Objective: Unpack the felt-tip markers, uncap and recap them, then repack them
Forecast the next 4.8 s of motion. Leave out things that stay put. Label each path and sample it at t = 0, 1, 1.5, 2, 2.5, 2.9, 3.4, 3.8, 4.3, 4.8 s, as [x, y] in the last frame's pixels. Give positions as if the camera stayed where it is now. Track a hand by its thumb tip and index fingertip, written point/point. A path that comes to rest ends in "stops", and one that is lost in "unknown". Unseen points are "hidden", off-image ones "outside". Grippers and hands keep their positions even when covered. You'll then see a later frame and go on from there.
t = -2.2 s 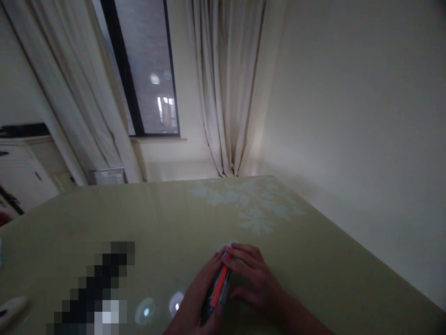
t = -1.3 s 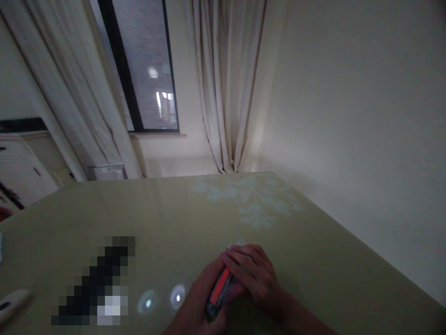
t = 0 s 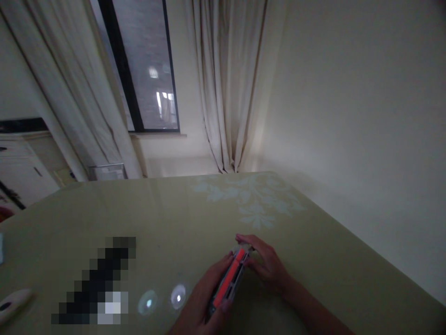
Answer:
clear plastic marker case: [230, 279] [243, 264] [241, 266] [240, 268] [242, 269] [244, 269] [245, 267] [246, 267] [249, 263] [252, 259]
orange marker: [229, 277] [213, 266] [213, 266] [213, 266] [213, 266] [215, 269] [216, 269] [217, 269] [221, 262] [209, 279]
yellow marker: hidden [229, 266] [229, 266] [229, 266] [229, 266] [231, 273] [232, 274] [233, 275] hidden hidden
left hand: [228, 302]/[231, 259] [223, 295]/[218, 251] [223, 297]/[222, 251] [217, 301]/[219, 249] [217, 306]/[220, 251] [218, 304]/[220, 252] [221, 303]/[214, 246] [222, 302]/[214, 247] [220, 298]/[217, 248] [227, 282]/[229, 281]
right hand: [244, 263]/[237, 238] [257, 231]/[248, 226] [228, 241]/[219, 243] [225, 242]/[215, 245] [223, 240]/[215, 244] [216, 240]/[217, 244] [212, 239]/[215, 241] [208, 235]/[215, 248] [220, 219]/[226, 238] [202, 240]/[209, 257]

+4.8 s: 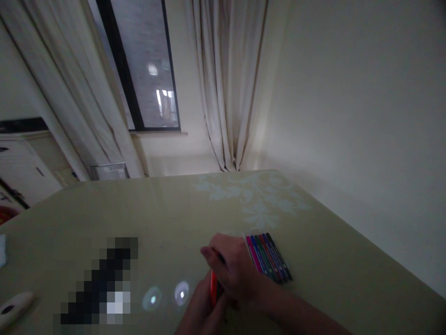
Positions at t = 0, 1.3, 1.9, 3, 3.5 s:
clear plastic marker case: [256, 261] [251, 269] stops
orange marker: [213, 284] [193, 263] stops
bright green marker: hidden [244, 270] [230, 258] [187, 241] [198, 266]
pink marker: hidden [250, 270] [234, 260] [181, 237] [182, 251]
magenta marker: [254, 256] [254, 256] [254, 256] [254, 256] [274, 282]
dark blue marker: [259, 257] hidden hidden hidden [261, 274]
left hand: [232, 285]/[234, 283] [231, 303]/[233, 287] [235, 299]/[227, 260] [195, 259]/[193, 239] [233, 300]/[240, 277]
right hand: [206, 243]/[213, 259] [230, 235]/[237, 242] [218, 228]/[231, 241] [242, 240]/[244, 242] [242, 234]/[247, 238]

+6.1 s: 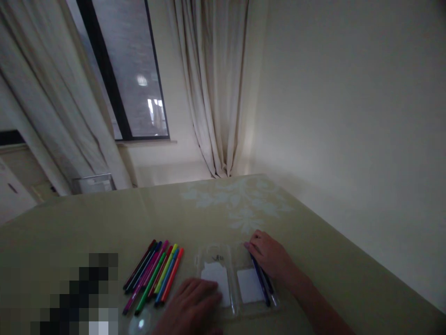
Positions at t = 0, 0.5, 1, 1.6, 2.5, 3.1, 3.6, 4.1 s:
clear plastic marker case: [233, 281] [232, 283] [235, 283] [238, 276] [242, 276] [241, 276] [249, 261] [265, 249]
orange marker: [172, 275] [172, 275] [172, 275] [172, 275] [172, 275] [177, 268] [175, 264] [173, 269]
light blue marker: [167, 274] [167, 274] [167, 274] [167, 274] [169, 263] [170, 255] [164, 255] [151, 266]
yellow marker: [165, 270] [165, 270] [165, 270] [165, 270] [165, 270] [161, 251] [159, 250] [145, 265]
bright green marker: [151, 284] [151, 284] [151, 284] [151, 284] [150, 264] [150, 254] [141, 262] [131, 271]
magenta marker: [140, 283] [140, 283] [140, 283] [140, 283] [138, 284] [137, 284] [130, 280] hidden
dark purple marker: [261, 279] [262, 285] [265, 288] [237, 275] [169, 261] hidden hidden hidden
black marker: [267, 279] [269, 286] [272, 289] hidden hidden hidden hidden hidden
left hand: [213, 326]/[220, 296] [210, 317]/[219, 297] [211, 317]/[220, 297] [222, 324]/[221, 276] [164, 273]/[171, 252] [171, 272]/[174, 261] [169, 270]/[171, 267] [153, 264]/[151, 249]
right hand: [246, 243]/[250, 253] [245, 243]/[250, 253] [244, 239]/[255, 251] [239, 238]/[246, 257] [216, 295]/[211, 273] [219, 301]/[214, 278] [229, 280]/[223, 262] [228, 280]/[223, 262]

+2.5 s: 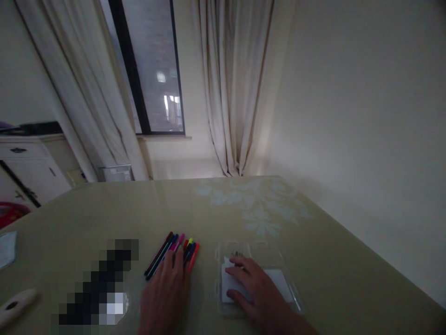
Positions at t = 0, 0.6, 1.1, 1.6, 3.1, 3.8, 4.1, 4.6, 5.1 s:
clear plastic marker case: [256, 279] [256, 279] [264, 264] [282, 255] stops
orange marker: [192, 263] [193, 261] [190, 257] [188, 261] [212, 274] [204, 285] [203, 291] stops
light blue marker: [188, 258] [192, 250] [188, 249] [177, 261] stops
yellow marker: [190, 242] [186, 245] [184, 244] [173, 260] stops
bright green marker: [181, 256] [178, 248] [170, 255] [162, 263] stops
magenta marker: [157, 271] [156, 271] [150, 267] hidden [154, 260] stops
dark purple marker: [188, 254] hidden hidden hidden [180, 263] [180, 263] [190, 255] [205, 263] [202, 277]
dark purple marker cap: hidden hidden hidden hidden hidden hidden hidden [216, 251] [238, 246]
left hand: [181, 264]/[187, 245] [186, 264]/[189, 254] [184, 262]/[186, 259] [170, 254]/[167, 240] [209, 273]/[214, 272] [204, 285]/[205, 284] [190, 265]/[188, 263] [197, 263]/[200, 264] [197, 266]/[196, 271]
right hand: [230, 294]/[225, 271] [233, 300]/[228, 276] [243, 281]/[237, 262] [242, 280]/[237, 262] [224, 273]/[220, 266] [236, 238]/[235, 242] [237, 241]/[234, 241] [221, 248]/[219, 250] [239, 246]/[237, 245]

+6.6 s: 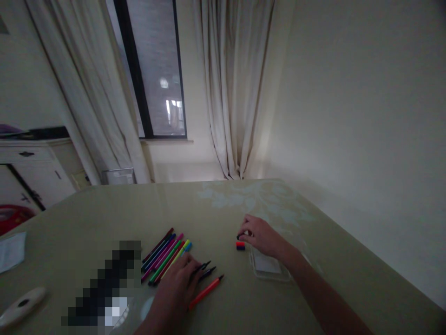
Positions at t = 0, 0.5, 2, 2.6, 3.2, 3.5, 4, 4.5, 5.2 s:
light blue marker: [181, 257] [183, 253] [195, 278] stops
red marker: [169, 262] [169, 262] [169, 262] [169, 262] [169, 262] [178, 254] [201, 259] [185, 268] [182, 272]
yellow marker: [176, 258] [176, 258] [179, 256] [199, 261] [186, 274] stops
bright green marker: [165, 262] [165, 262] [165, 262] [165, 262] [165, 262] [165, 262] [165, 262] [165, 262] [192, 256]
black marker: [199, 270] [199, 283] stops
black marker cap: [240, 236] [240, 250] stops
yellow marker cap: hidden hidden hidden [221, 247] [229, 237] [230, 239] stops
red marker cap: hidden hidden hidden hidden hidden hidden [216, 254] [233, 244] [232, 244]
left hand: [200, 267]/[203, 270] [180, 259]/[181, 259] [179, 258]/[180, 259] [197, 263]/[203, 259] [183, 257]/[184, 261] [178, 258]/[177, 261] [201, 264]/[205, 263] [183, 259]/[183, 267] [189, 259]/[191, 259]
right hand: [241, 236]/[239, 237] [245, 251]/[241, 250] [240, 234]/[238, 239] [223, 244]/[219, 247] [231, 238]/[227, 240] [230, 239]/[228, 238] [218, 249]/[214, 252] [233, 243]/[229, 244] [218, 254]/[215, 241]

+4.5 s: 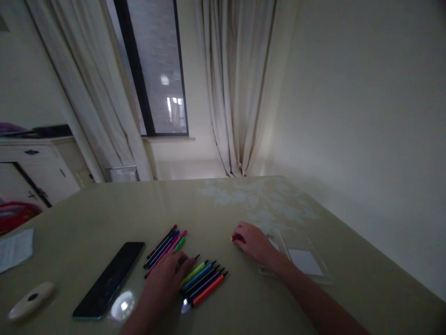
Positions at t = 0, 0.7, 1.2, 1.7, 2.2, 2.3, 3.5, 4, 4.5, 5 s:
bright green marker: [179, 246] [196, 253] [184, 250] [182, 271] stops
pink marker: [175, 245] [175, 245] [175, 245] [177, 242] [201, 254] [204, 253] [182, 266] stops
magenta marker: [161, 257] [161, 257] [161, 257] [161, 257] [161, 257] [161, 257] [169, 248] [205, 257] [182, 256] [177, 265]
dark blue marker: [161, 249] [161, 249] [161, 249] [161, 249] [161, 249] [161, 249] [161, 249] [161, 249] [161, 249] [171, 246]
bright green marker cap: hidden hidden [238, 229] [235, 245] hidden hidden hidden hidden [235, 246] hidden
pink marker cap: hidden hidden hidden hidden hidden [216, 249] [224, 241] stops
magenta marker cap: hidden hidden hidden hidden hidden hidden hidden [212, 253] [228, 229] [226, 237]
left hand: [187, 256]/[187, 264] [193, 256]/[195, 256] [184, 253]/[188, 248] [172, 249]/[174, 250] [199, 256]/[199, 257] [202, 258]/[203, 258] [168, 252]/[168, 255] [195, 262]/[204, 258] [180, 253]/[179, 261] [167, 252]/[167, 254]
right hand: [236, 241]/[233, 241] [222, 251]/[218, 239] [235, 231]/[232, 231] [237, 248]/[235, 246] [216, 251]/[211, 247] [215, 252]/[210, 252] [224, 240]/[224, 241] [212, 249]/[210, 252] [229, 230]/[225, 233] [225, 236]/[221, 236]

